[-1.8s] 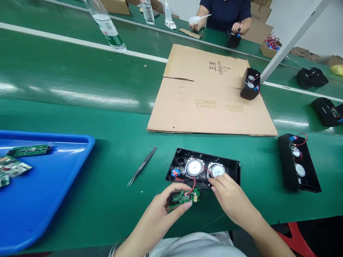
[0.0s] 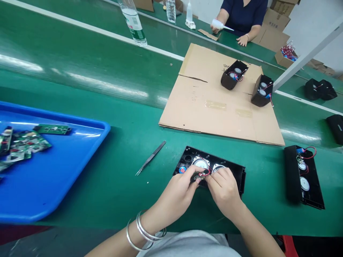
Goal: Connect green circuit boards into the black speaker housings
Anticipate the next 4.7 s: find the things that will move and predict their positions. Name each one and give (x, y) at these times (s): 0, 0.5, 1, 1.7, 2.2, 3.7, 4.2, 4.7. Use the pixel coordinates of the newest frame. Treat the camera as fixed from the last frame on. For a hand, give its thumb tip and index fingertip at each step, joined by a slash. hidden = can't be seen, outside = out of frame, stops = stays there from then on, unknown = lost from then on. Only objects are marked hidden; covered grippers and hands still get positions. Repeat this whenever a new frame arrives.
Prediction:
black speaker housing: (210, 172) (210, 172) (210, 172) (210, 172) (210, 172) (337, 191) outside outside
black speaker housing: (234, 74) (234, 74) (234, 74) (234, 74) (234, 74) hidden hidden (225, 179)
green circuit board: (199, 176) (191, 179) (195, 174) (196, 173) (199, 177) hidden hidden hidden
left hand: (198, 177)/(207, 172) (195, 181)/(199, 174) (199, 176)/(201, 171) (203, 174)/(207, 171) (200, 178)/(210, 174) unknown
right hand: (207, 177)/(203, 180) (214, 167)/(211, 165) (216, 173)/(213, 174) (208, 178)/(203, 182) (207, 177)/(207, 183) (311, 201)/(341, 206) (324, 203)/outside (297, 193)/(307, 187)

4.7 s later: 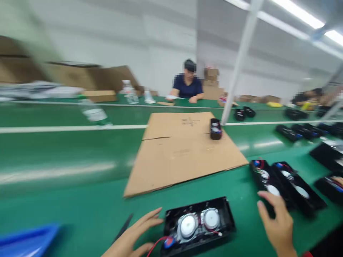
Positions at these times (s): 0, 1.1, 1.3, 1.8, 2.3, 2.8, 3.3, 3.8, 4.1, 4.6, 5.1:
green circuit board: hidden outside outside (135, 250) (143, 253) (149, 249) outside (180, 244) (181, 232) stops
left hand: (152, 245)/(161, 227) outside outside/(122, 241) outside/(136, 245) outside/(151, 239) outside/(148, 254) outside (188, 246)/(185, 234) (187, 232)/(184, 223) (187, 229)/(185, 220) (186, 231)/(188, 219)
right hand: (257, 200)/(257, 190) (157, 228)/(156, 227) (157, 238)/(149, 241) (158, 245)/(154, 254) (151, 250)/outside (151, 252)/outside (210, 231)/(219, 228) (213, 218)/(207, 221) (198, 223)/(192, 229) (194, 228)/(189, 232) (193, 227)/(192, 234)

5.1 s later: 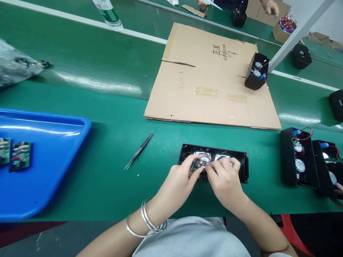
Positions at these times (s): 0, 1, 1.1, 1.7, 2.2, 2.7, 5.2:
black speaker housing: (213, 163) (213, 163) (213, 163) (213, 163) (213, 163) (213, 163) (207, 160)
green circuit board: (198, 165) (199, 174) (199, 173) (199, 165) (203, 167) (204, 164) hidden
left hand: (203, 167)/(206, 158) (202, 175)/(211, 168) (201, 176)/(210, 169) (200, 169)/(202, 160) (206, 169)/(208, 160) (206, 167)/(211, 162) unknown
right hand: (210, 167)/(207, 171) (208, 167)/(210, 173) (206, 166)/(210, 173) (223, 166)/(218, 168) (216, 169)/(211, 171) (213, 171)/(208, 171) (313, 168)/(332, 160)

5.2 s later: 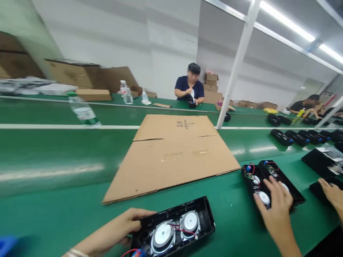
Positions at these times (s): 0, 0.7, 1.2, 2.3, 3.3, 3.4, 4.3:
right hand: (258, 193)/(265, 181) outside (132, 246)/(132, 237) outside outside outside outside

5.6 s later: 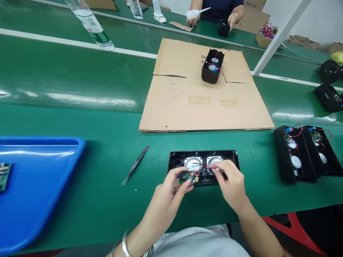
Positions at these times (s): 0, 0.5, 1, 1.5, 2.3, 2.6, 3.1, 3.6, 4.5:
green circuit board: (189, 176) (189, 176) (192, 174) (192, 179) (187, 177) (194, 170) (196, 172) (194, 177) (187, 183)
left hand: (190, 179)/(190, 171) (190, 180)/(191, 171) (192, 179)/(195, 167) (189, 184)/(199, 175) (188, 179)/(187, 171) (196, 173)/(194, 162) (194, 176)/(197, 164) (191, 181)/(199, 171) (191, 187)/(186, 181)
right hand: (214, 169)/(209, 167) (202, 175)/(198, 182) (200, 175)/(198, 180) (200, 176)/(198, 173) (205, 163)/(201, 165) (205, 174)/(201, 178) (204, 175)/(201, 179) (201, 176)/(202, 179) (220, 191)/(217, 148)

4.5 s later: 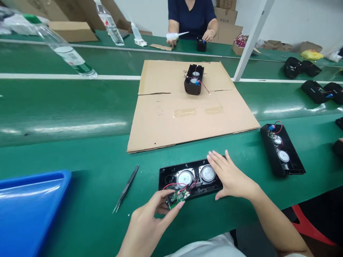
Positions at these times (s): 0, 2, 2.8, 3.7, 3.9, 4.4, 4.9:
black speaker housing: (192, 181) (335, 153) hidden hidden hidden hidden hidden
black speaker housing: (194, 79) hidden (189, 184) stops
green circuit board: hidden hidden hidden (8, 199) (75, 191) (129, 212) (114, 214)
right hand: (216, 199)/(205, 156) (237, 169)/(238, 158) (127, 228)/(128, 228) (152, 201)/(147, 205) (157, 189)/(156, 190) (148, 203)/(145, 211) (136, 207)/(142, 221)

